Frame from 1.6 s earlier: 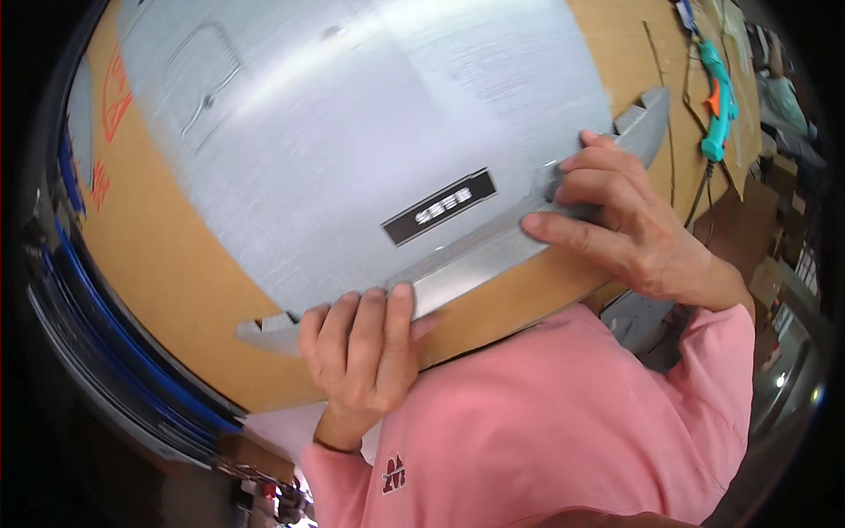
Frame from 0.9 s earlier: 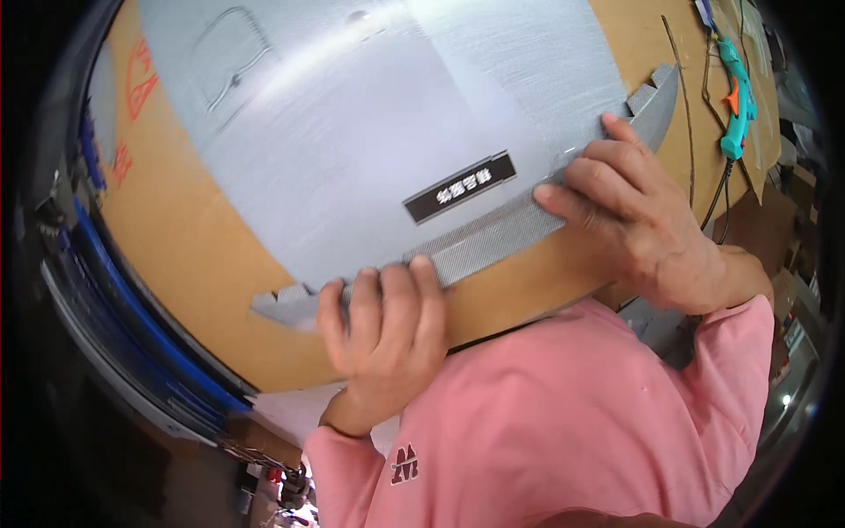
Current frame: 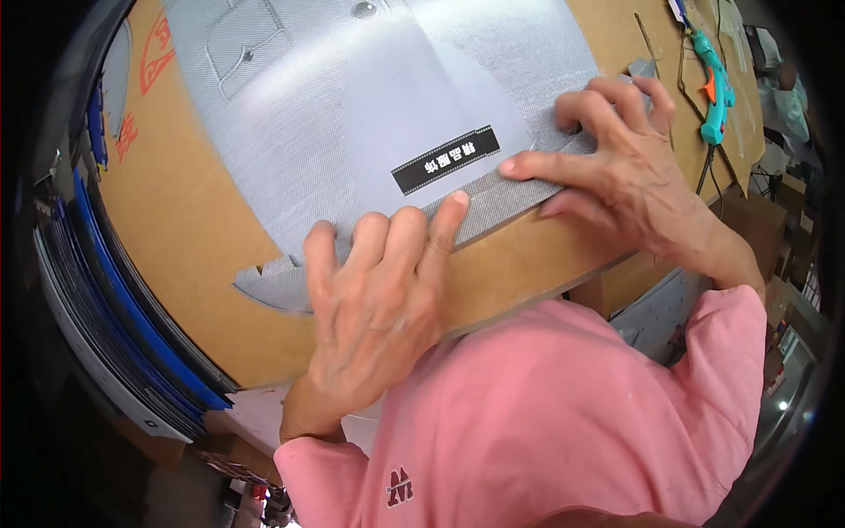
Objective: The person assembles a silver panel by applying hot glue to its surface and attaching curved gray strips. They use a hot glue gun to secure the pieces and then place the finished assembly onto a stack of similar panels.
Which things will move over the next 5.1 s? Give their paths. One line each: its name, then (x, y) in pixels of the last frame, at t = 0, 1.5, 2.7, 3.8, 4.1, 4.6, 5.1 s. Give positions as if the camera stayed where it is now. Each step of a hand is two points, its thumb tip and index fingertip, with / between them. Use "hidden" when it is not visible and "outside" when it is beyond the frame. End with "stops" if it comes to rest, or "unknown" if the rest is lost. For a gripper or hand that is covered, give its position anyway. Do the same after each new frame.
curved gray collar strip: (486, 205) (465, 228) (467, 219) (465, 209) (462, 204) (450, 209) (449, 211)
left hand: (414, 263)/(441, 200) (391, 284)/(398, 237) (394, 277)/(443, 208) (405, 256)/(407, 223) (411, 251)/(418, 214) (379, 276)/(406, 227) (340, 274)/(373, 235)
right hand: (558, 205)/(522, 172) (565, 210)/(539, 193) (526, 222)/(501, 201) (574, 160)/(581, 92) (544, 130)/(578, 70) (523, 112)/(521, 51) (517, 114)/(500, 54)

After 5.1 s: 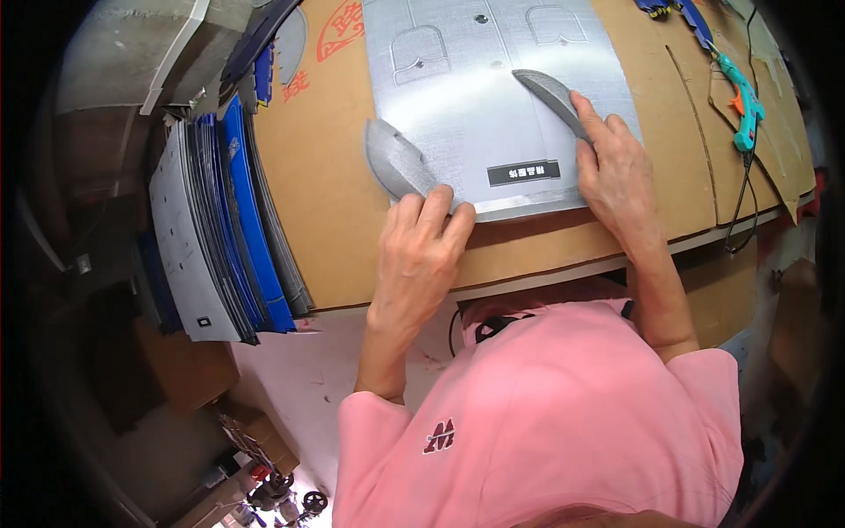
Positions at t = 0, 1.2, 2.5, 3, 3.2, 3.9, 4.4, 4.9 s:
curved gray collar strip: (526, 206) (504, 211) (505, 211) (511, 211) (512, 210) (519, 208) stops
left hand: (435, 235)/(466, 208) (402, 160)/(350, 166) (411, 139)/(365, 129) (425, 128)/(401, 112) (433, 128)/(413, 104) (446, 142)/(443, 102) (457, 141)/(465, 112) (473, 145)/(462, 115)
right hand: (587, 145)/(574, 97) (560, 151)/(561, 106) (559, 152)/(556, 107) (560, 154)/(558, 108) (561, 155)/(560, 107) (569, 136)/(557, 96) (573, 130)/(560, 91) (570, 131)/(548, 96)

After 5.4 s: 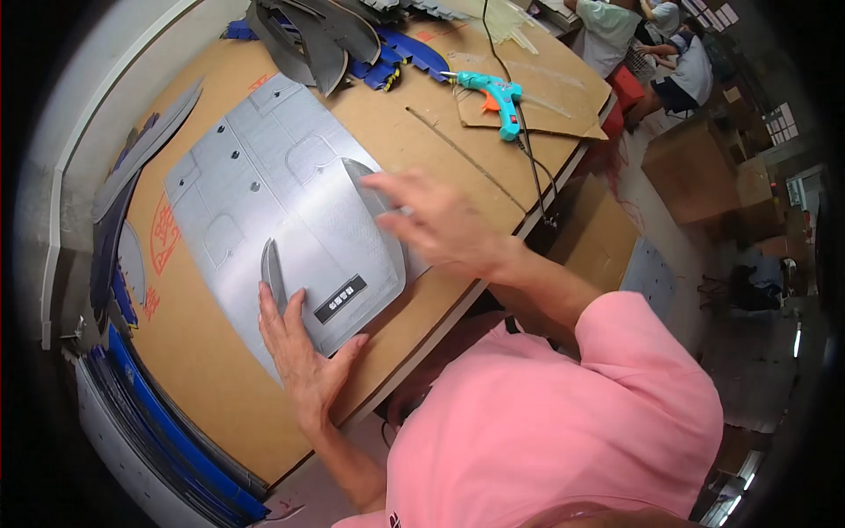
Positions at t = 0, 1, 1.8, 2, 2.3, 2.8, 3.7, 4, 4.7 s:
teal hot glue gun: (500, 96) (485, 78) (367, 196) (367, 196) (358, 204) (364, 192) (358, 222) (352, 205) (353, 235)
left hand: (358, 340)/(298, 293) (372, 340)/(315, 318) (383, 342)/(324, 323) (384, 341)/(324, 323) (385, 341)/(324, 323) (370, 350)/(330, 345) (371, 342)/(339, 360) (362, 342)/(338, 360) (351, 343)/(340, 362)
right hand: (385, 218)/(369, 182) (498, 111)/(466, 103) (377, 241)/(368, 207) (377, 243)/(370, 210) (372, 249)/(355, 214) (368, 232)/(363, 205) (371, 263)/(359, 233) (359, 245)/(348, 213) (364, 273)/(353, 245)

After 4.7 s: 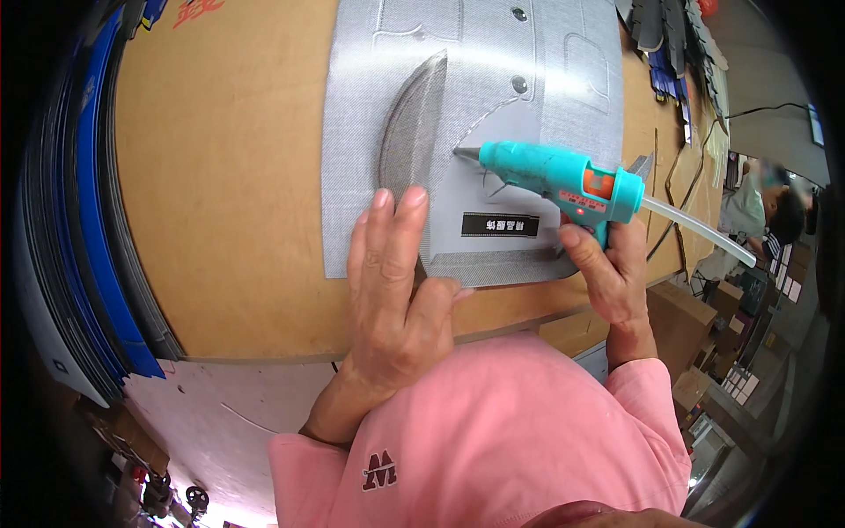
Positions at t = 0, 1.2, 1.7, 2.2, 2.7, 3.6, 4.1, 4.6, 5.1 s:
curved gray collar strip: (496, 268) (493, 270) (495, 269) (495, 272) (497, 275) (494, 273) (488, 266) (499, 263) (479, 255)
teal hot glue gun: (568, 181) (544, 218) (560, 187) (537, 227) (529, 231) (520, 229) (520, 215) (560, 173) (598, 142)
left hand: (461, 276)/(435, 290) (456, 276)/(432, 293) (458, 277)/(435, 284) (456, 276)/(433, 289) (459, 271)/(431, 303) (444, 273)/(431, 294) (440, 273)/(430, 287) (441, 267)/(426, 252) (373, 159)/(349, 114)
right hand: (560, 233)/(564, 191) (549, 266)/(550, 218) (555, 238)/(557, 190) (550, 275)/(544, 224) (556, 275)/(541, 221) (543, 272)/(541, 224) (533, 256)/(535, 207) (560, 227)/(561, 173) (597, 205)/(580, 142)

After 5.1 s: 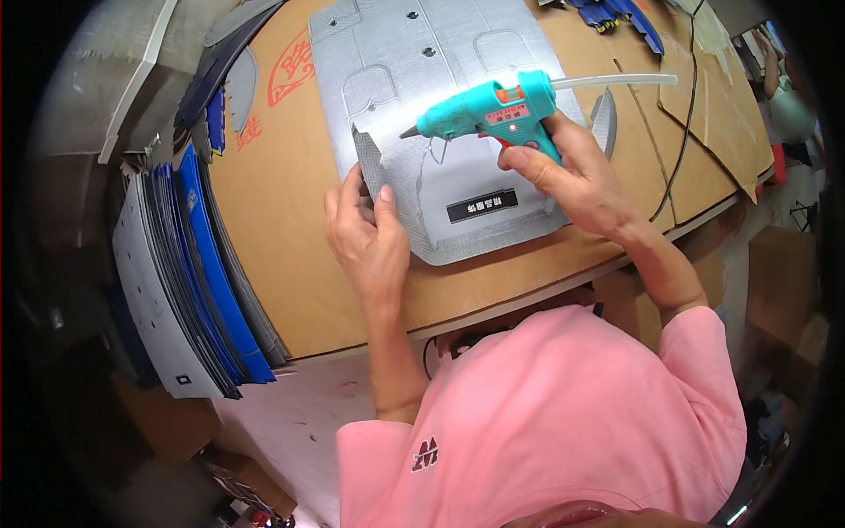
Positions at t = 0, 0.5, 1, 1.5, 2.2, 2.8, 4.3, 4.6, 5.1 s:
teal hot glue gun: (498, 110) (477, 110) (476, 129) (536, 104) (544, 109) (579, 80) (540, 82) (543, 85) (572, 102)
left hand: (383, 193)/(360, 171) (387, 198)/(363, 167) (387, 195)/(364, 166) (396, 180)/(371, 160) (424, 170)/(417, 151) (426, 168)/(432, 124) stops
right hand: (512, 156)/(500, 117) (489, 154)/(477, 121) (493, 174)/(482, 136) (536, 144)/(530, 114) (545, 146)/(536, 126) (583, 122)/(567, 96) (561, 116)/(554, 82) (559, 114)/(550, 77) (591, 126)/(582, 84)

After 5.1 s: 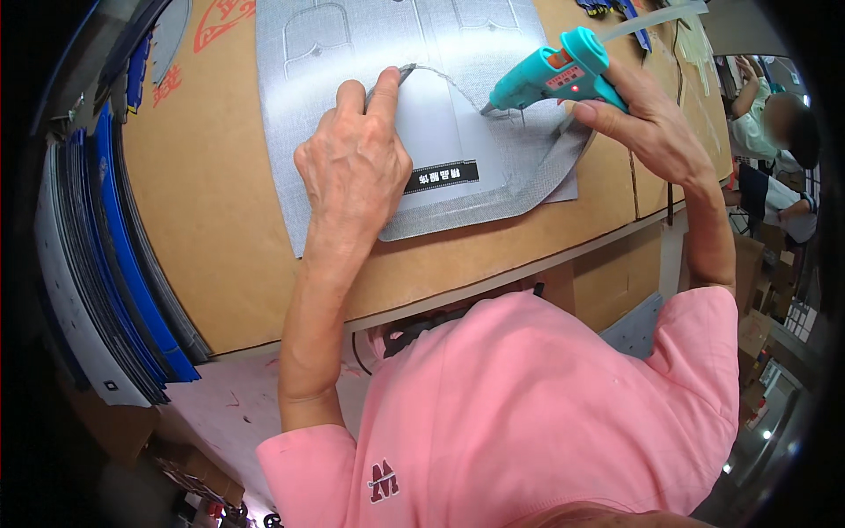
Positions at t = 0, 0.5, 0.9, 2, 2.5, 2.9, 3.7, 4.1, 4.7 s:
curved gray collar strip: (445, 213) (444, 215) (446, 215) (447, 214) (449, 212) (450, 213) (504, 202) (438, 210) (438, 210)
teal hot glue gun: (557, 75) (553, 66) (571, 84) (580, 106) (575, 145) (573, 142) (670, 100) (696, 136) (682, 145)
left hand: (374, 125)/(386, 78) (372, 124)/(386, 79) (371, 125)/(387, 78) (370, 125)/(385, 78) (374, 125)/(386, 77) (374, 126)/(387, 78) (493, 141)/(464, 94) (573, 155)/(568, 123) (570, 157)/(574, 137)
right hand: (579, 106)/(569, 59) (572, 94)/(563, 68) (590, 121)/(577, 78) (603, 138)/(594, 88) (606, 180)/(577, 130) (602, 170)/(584, 127) (675, 139)/(675, 100) (691, 170)/(698, 137) (678, 181)/(690, 152)

